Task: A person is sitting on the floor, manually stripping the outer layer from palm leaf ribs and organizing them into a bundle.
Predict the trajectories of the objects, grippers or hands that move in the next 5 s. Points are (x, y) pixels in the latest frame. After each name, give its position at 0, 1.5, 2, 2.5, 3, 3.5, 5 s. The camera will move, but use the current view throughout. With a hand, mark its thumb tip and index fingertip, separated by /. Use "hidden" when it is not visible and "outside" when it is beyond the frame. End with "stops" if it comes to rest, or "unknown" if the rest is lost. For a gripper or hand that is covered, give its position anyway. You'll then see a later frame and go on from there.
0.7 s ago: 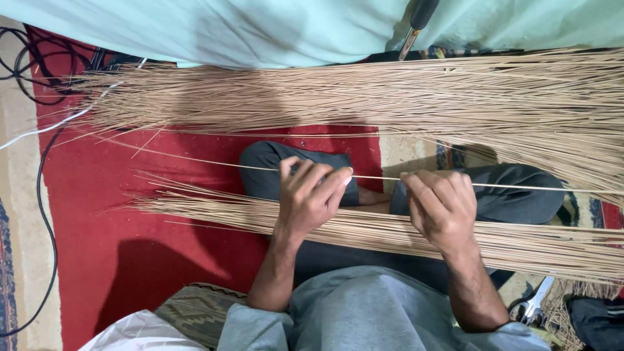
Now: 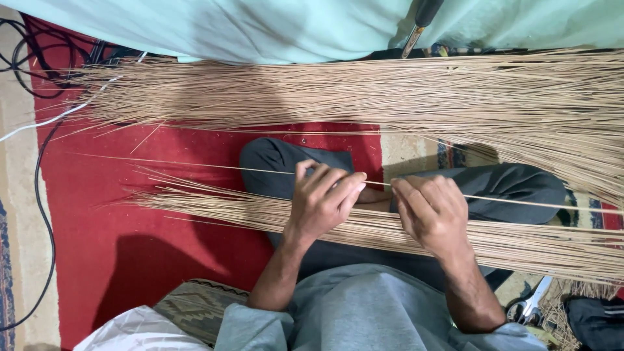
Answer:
thin palm leaf rib: (378, 183) (366, 209) hidden hidden hidden hidden hidden
left hand: (360, 183)/(365, 178) (253, 204)/(255, 201) (257, 210)/(255, 201) (337, 130)/(337, 127) (328, 102)/(331, 97) (325, 102)/(324, 100) (300, 134)/(308, 123)
right hand: (399, 188)/(395, 183) (423, 225)/(418, 221) (418, 229)/(413, 224) (417, 136)/(417, 131) (415, 105)/(412, 103) (437, 93)/(437, 90) (385, 136)/(373, 131)

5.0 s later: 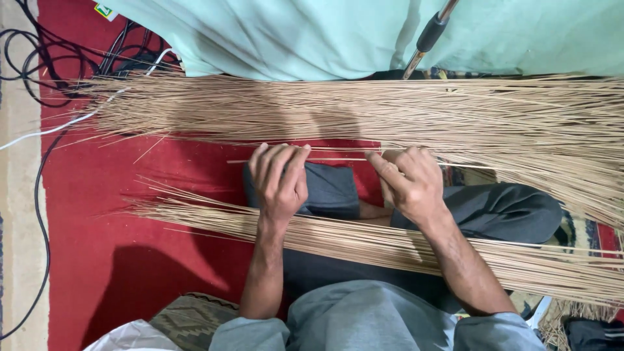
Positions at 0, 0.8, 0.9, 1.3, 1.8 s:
thin palm leaf rib: (351, 159) (360, 177) (362, 180) (370, 164) (373, 167)
left hand: (299, 157)/(308, 147) (339, 178)/(345, 168) (351, 181)/(360, 172) (304, 167)/(314, 163) (344, 166)/(351, 164)
right hand: (382, 162)/(370, 157) (381, 182)/(374, 176) (376, 185)/(364, 176) (425, 163)/(415, 162) (418, 166)/(410, 166)

